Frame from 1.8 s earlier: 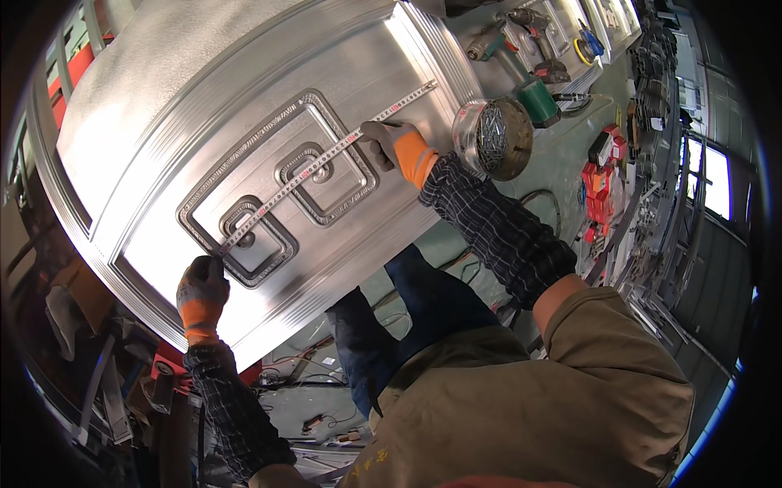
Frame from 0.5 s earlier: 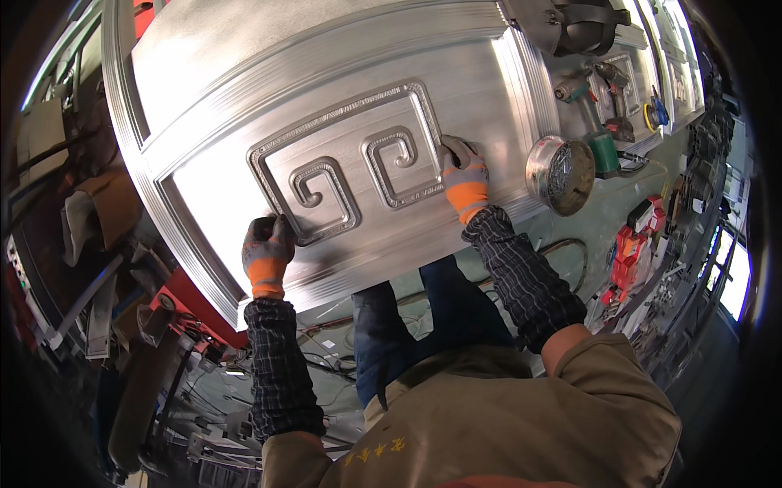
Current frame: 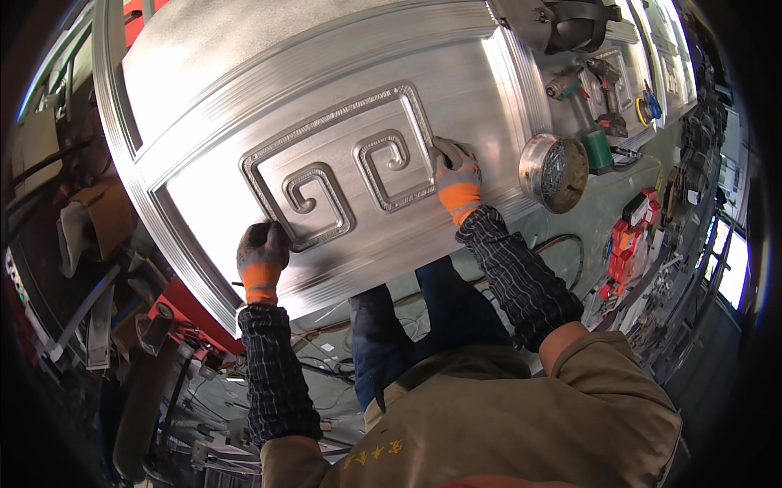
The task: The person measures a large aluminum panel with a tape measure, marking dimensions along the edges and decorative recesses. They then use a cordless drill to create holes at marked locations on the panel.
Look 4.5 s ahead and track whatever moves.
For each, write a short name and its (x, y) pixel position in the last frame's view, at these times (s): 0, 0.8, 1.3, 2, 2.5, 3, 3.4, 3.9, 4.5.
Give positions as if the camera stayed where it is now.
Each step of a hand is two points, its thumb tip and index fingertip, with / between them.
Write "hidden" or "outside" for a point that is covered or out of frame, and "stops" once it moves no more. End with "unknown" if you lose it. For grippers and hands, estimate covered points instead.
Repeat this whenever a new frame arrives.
red tape measure: (258, 234) (253, 236) (234, 253) stops
metal spiral ornament: (340, 166) (339, 166) (352, 152) stops
gray and red cordless drill: (607, 91) (607, 91) (607, 91) (607, 91) (607, 91) (607, 91) (607, 91) (607, 91) (589, 86)
left hand: (279, 231)/(277, 227) (271, 228)/(268, 227) (232, 250)/(207, 245) (404, 386)/(397, 384) (267, 420)/(278, 390) outside outside/(434, 426) (291, 156)/(335, 171) (335, 147)/(319, 113)
right hand: (439, 155)/(438, 142) (438, 155)/(440, 144) (455, 195)/(459, 174) (530, 228)/(527, 213) (470, 222)/(465, 192) (444, 220)/(438, 186) (445, 222)/(439, 189) (511, 185)/(506, 160) (589, 115)/(587, 113)

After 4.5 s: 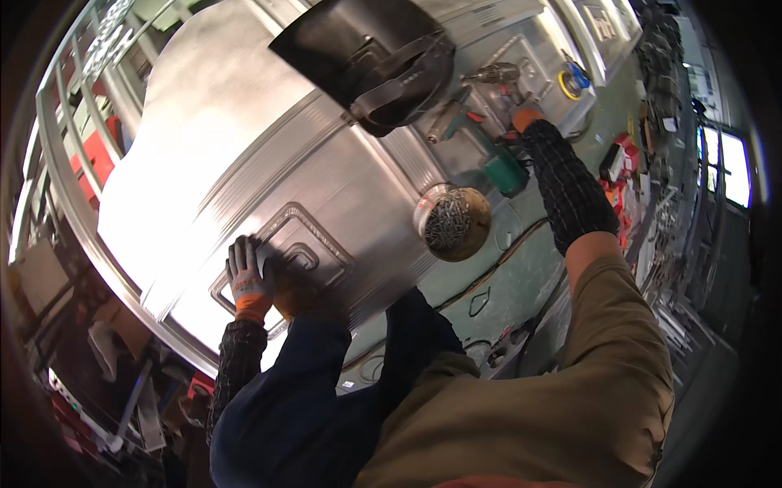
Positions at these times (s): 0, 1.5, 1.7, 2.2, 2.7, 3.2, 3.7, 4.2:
gray and red cordless drill: (501, 83) (322, 242) (318, 245) (315, 243) stops
left hand: (267, 261)/(247, 238) (260, 234)/(239, 212) (262, 236)/(241, 213) (264, 241)/(243, 216) unknown
right hand: (508, 114)/(508, 111) (329, 269)/(328, 243) (331, 265)/(335, 241) (334, 264)/(335, 239) (338, 266)/(325, 220) (338, 258)/(339, 235) (340, 256)/(342, 227) (336, 250)/(337, 227)

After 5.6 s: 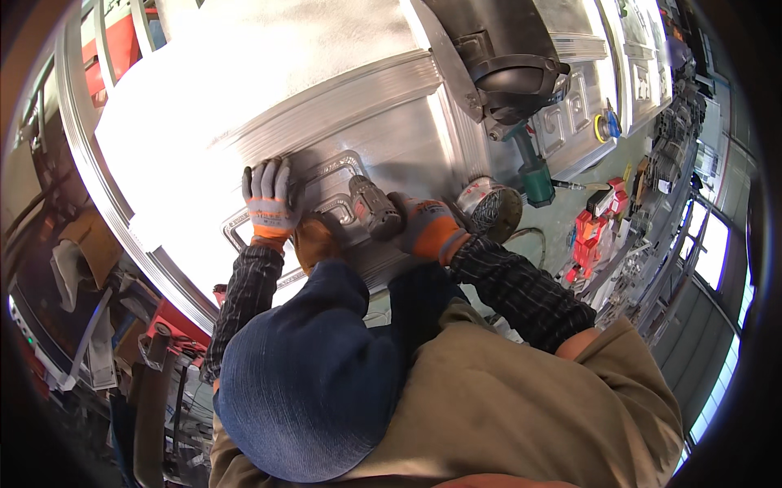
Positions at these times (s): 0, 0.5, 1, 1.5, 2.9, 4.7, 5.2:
gray and red cordless drill: (375, 209) (381, 201) (399, 200) (394, 192) (435, 152) (445, 152) (445, 152)
left hand: (300, 186)/(287, 159) (300, 195)/(286, 173) (298, 194)/(285, 171) (297, 198)/(284, 177) (279, 254)/(231, 228) (309, 181)/(300, 157) (306, 178)/(302, 155)
right hand: (394, 231)/(394, 198) (394, 228)/(395, 196) (397, 227)/(401, 206) (390, 223)/(392, 202) (426, 154)/(437, 157) (340, 173)/(363, 140) (341, 172)/(365, 141)

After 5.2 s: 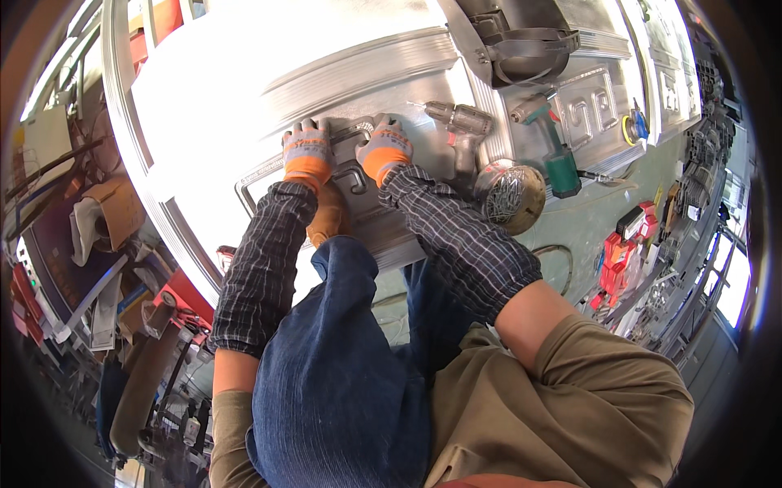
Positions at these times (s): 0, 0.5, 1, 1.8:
right hand: (359, 146)/(386, 120) (372, 117)/(378, 110) (361, 111)/(354, 110) (479, 142)/(495, 123)

